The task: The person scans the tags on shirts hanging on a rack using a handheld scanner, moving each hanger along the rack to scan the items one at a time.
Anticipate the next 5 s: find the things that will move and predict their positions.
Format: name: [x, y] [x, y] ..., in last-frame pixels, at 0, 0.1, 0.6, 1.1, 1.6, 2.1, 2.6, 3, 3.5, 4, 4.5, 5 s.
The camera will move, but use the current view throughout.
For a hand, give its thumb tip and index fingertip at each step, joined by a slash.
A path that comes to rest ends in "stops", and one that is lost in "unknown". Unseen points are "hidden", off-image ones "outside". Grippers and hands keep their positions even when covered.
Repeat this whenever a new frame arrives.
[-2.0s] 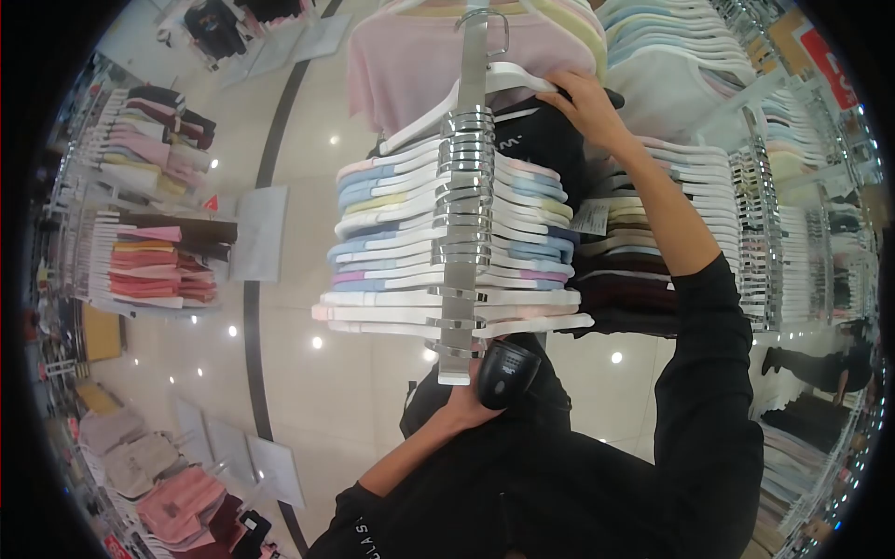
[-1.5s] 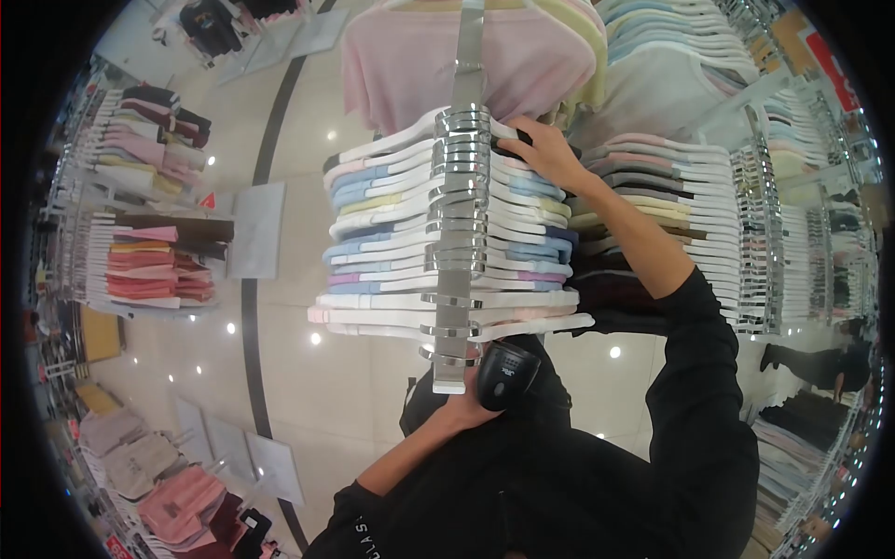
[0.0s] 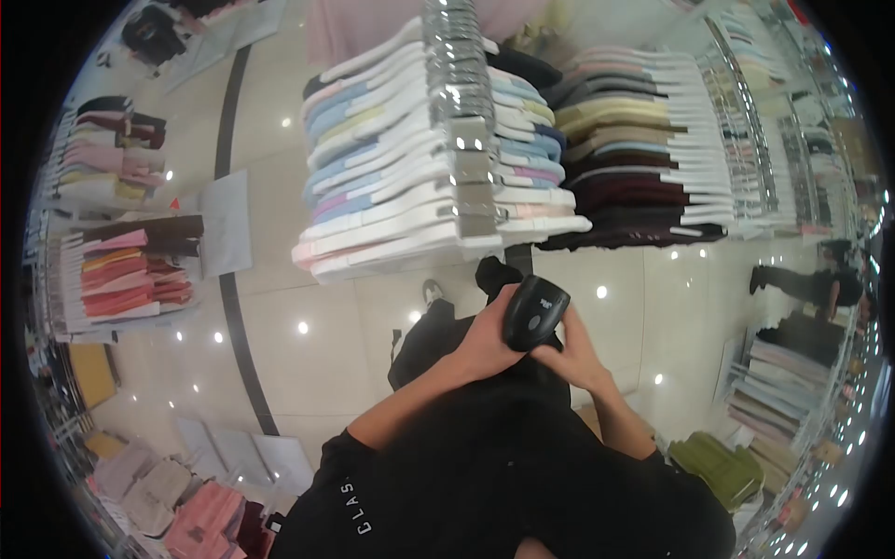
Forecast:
black handheld barcode scanner: [534, 313] [543, 320] [632, 296] [635, 313] [635, 341] [603, 367] [580, 372] [562, 367] [534, 393] [531, 394] [527, 391] [525, 389]
white slogan T-shirt on a white hanger: [436, 257] [436, 257] [436, 257] [436, 257] [417, 245] [419, 270] [447, 279] [477, 287] [470, 286] [466, 289] [463, 286] [459, 279]
left hand: [538, 341]/[533, 284] [545, 348]/[537, 291] [511, 295]/[500, 270] [502, 270]/[477, 257] [474, 262]/[465, 268] [451, 336]/[441, 335] [472, 349]/[473, 352] [498, 350]/[503, 347] stops
right hand: [529, 349]/[544, 296] [513, 371]/[527, 314] [605, 302]/[603, 290] [618, 322]/[616, 315] [618, 345]/[616, 340] [585, 371]/[585, 362] [560, 379]/[560, 372] [544, 382]/[544, 375] [526, 417]/[529, 413] [526, 414]/[529, 417] [522, 411]/[525, 414] [520, 409]/[523, 410]

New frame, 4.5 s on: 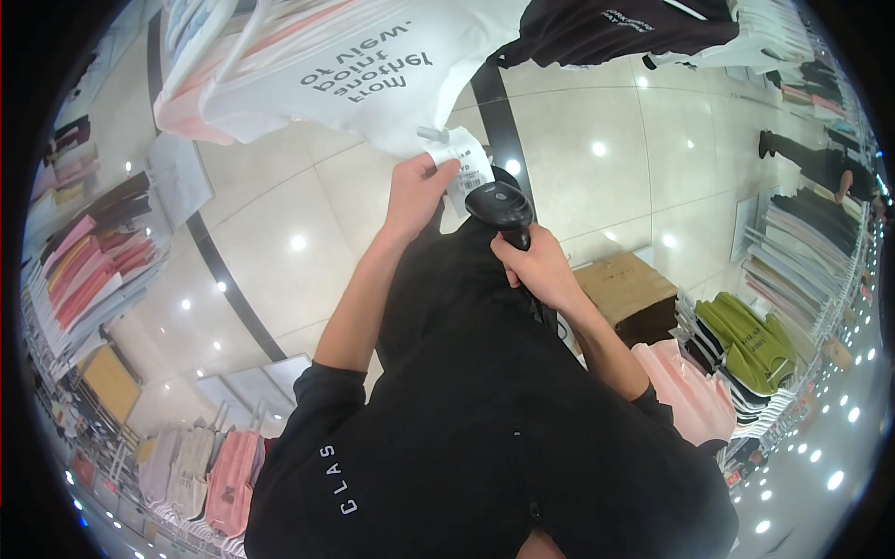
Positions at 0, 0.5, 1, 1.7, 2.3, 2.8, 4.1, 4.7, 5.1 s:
black handheld barcode scanner: [499, 211] [496, 208] [495, 204] [446, 140] [320, 179] [304, 195] [342, 107] outside outside
white slogan T-shirt on a white hanger: [364, 73] [362, 70] [362, 67] [336, 57] [314, 70] [334, 84] hidden hidden hidden
left hand: [454, 164]/[459, 160] [451, 159]/[456, 155] [448, 157]/[453, 153] [459, 201]/[473, 161] [364, 170]/[378, 158] [350, 186]/[357, 173] [410, 99]/[415, 91] outside outside
right hand: [496, 241]/[504, 248] [492, 237]/[500, 242] [491, 235]/[498, 238] [453, 194]/[462, 149] outside [486, 21]/[498, 13] unknown

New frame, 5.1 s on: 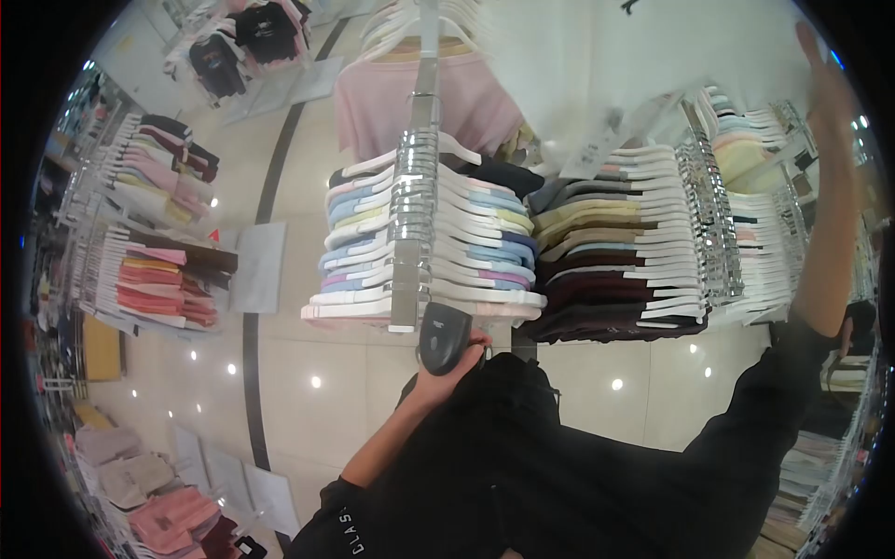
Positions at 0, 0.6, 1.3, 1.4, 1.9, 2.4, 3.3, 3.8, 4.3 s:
white slogan T-shirt on a white hanger: [622, 56] [574, 55] [571, 130] [559, 136] [539, 136] [501, 136] [455, 137] [432, 127] [430, 138]

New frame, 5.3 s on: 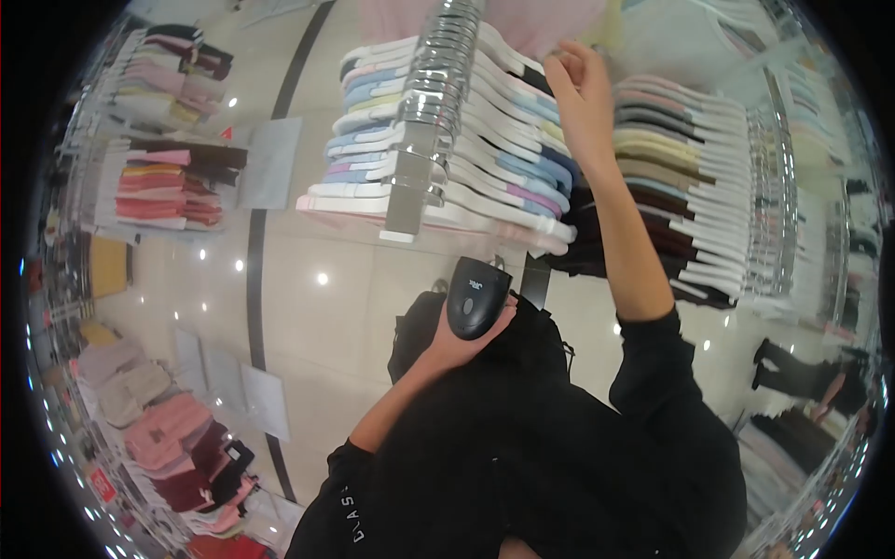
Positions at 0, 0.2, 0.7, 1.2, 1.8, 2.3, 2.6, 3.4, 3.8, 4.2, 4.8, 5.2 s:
black handheld barcode scanner: [477, 298] [468, 311] [511, 368] [539, 376] [537, 367] [530, 363] [528, 363] [515, 342] [485, 341] stops
pale pink slogan T-shirt on a white hanger: [431, 224] [431, 224] [431, 224] [431, 224] [432, 231] [413, 226] [415, 226] [451, 248] [440, 244] [435, 240] [432, 239] [428, 237]
left hand: [511, 313]/[510, 304] [493, 332]/[492, 329] [473, 396]/[498, 361] [502, 265]/[484, 265] [456, 268]/[453, 261] [438, 293]/[432, 293] [439, 301]/[435, 302] [471, 308]/[477, 309] stops
right hand: [551, 62]/[560, 45] [545, 306]/[559, 267] [487, 367]/[492, 351] [517, 371]/[520, 363] [517, 362]/[519, 356] [513, 358]/[514, 354] [512, 359]/[513, 354] [499, 346]/[498, 348] [477, 353]/[481, 352] stops

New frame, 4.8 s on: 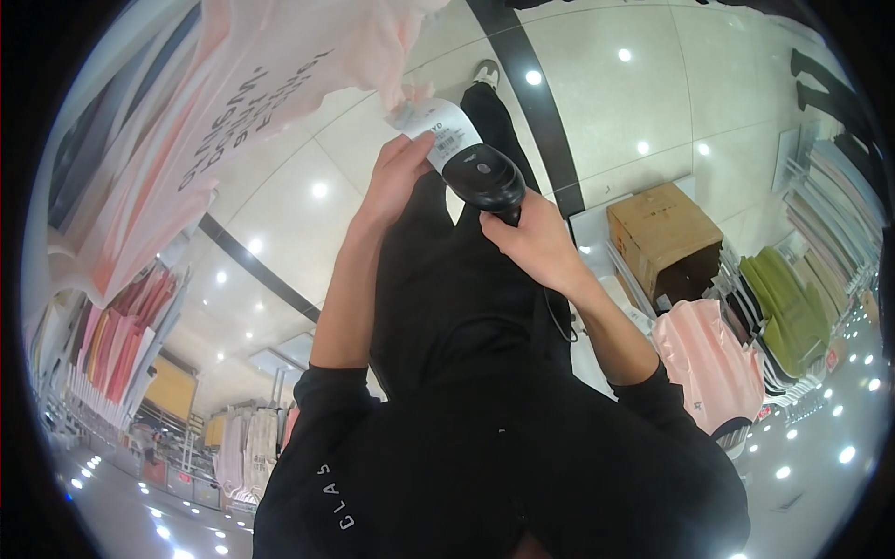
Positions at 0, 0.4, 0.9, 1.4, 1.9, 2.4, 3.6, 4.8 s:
black handheld barcode scanner: [485, 182] [488, 179] [505, 194] [304, 276] [209, 361] [175, 404] [85, 236] [143, 127]
pale pink slogan T-shirt on a white hanger: [252, 115] [251, 116] [253, 109] [141, 237] [125, 217] [162, 148] hidden hidden
left hand: [425, 132]/[445, 128] [429, 133]/[447, 128] [435, 123]/[435, 121] [384, 298]/[367, 204] [266, 354]/[210, 292] [221, 376]/[161, 290] unknown
right hand: [485, 214]/[492, 207] [488, 217]/[496, 203] [506, 240]/[513, 215] [400, 358]/[326, 278] unknown

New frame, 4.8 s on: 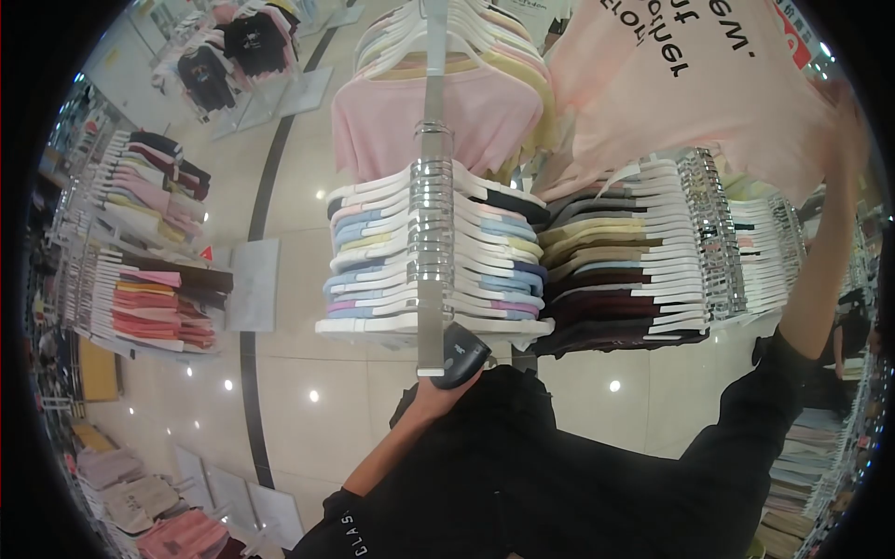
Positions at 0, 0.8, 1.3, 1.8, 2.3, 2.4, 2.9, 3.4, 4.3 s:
pale pink slogan T-shirt on a white hanger: [678, 84] [638, 107] [581, 146] [562, 162] [497, 163] [482, 164] [454, 165] [444, 164] [440, 168]

